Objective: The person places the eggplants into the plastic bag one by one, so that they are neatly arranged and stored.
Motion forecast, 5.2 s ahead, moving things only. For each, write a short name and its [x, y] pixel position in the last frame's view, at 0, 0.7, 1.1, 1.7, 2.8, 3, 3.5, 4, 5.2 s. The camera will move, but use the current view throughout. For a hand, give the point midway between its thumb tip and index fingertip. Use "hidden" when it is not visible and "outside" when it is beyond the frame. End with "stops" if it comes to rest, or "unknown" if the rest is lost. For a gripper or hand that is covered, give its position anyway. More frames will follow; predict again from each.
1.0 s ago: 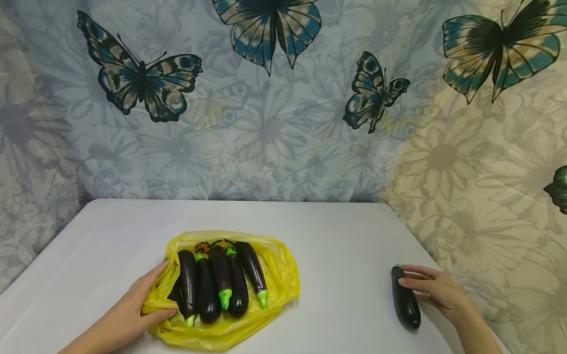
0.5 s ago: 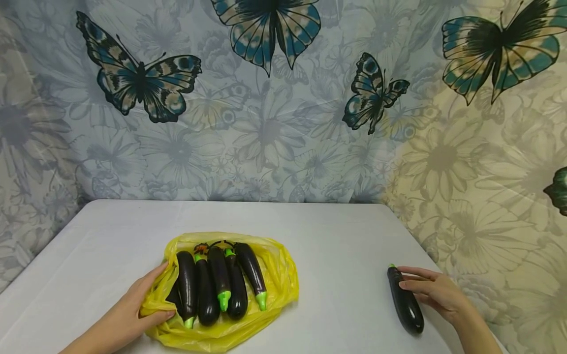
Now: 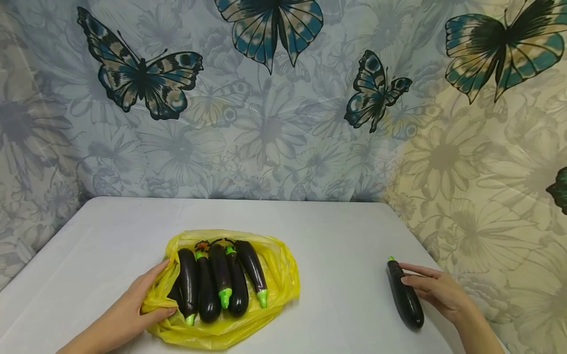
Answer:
dark purple eggplant: [405, 294] [404, 293] [399, 289] [382, 287] [343, 287] [333, 283] [307, 281] [287, 279] [279, 276]
right hand: [409, 273] [409, 271] [404, 269] [387, 266] [346, 264] [334, 261] [307, 259] [285, 259] [292, 266]

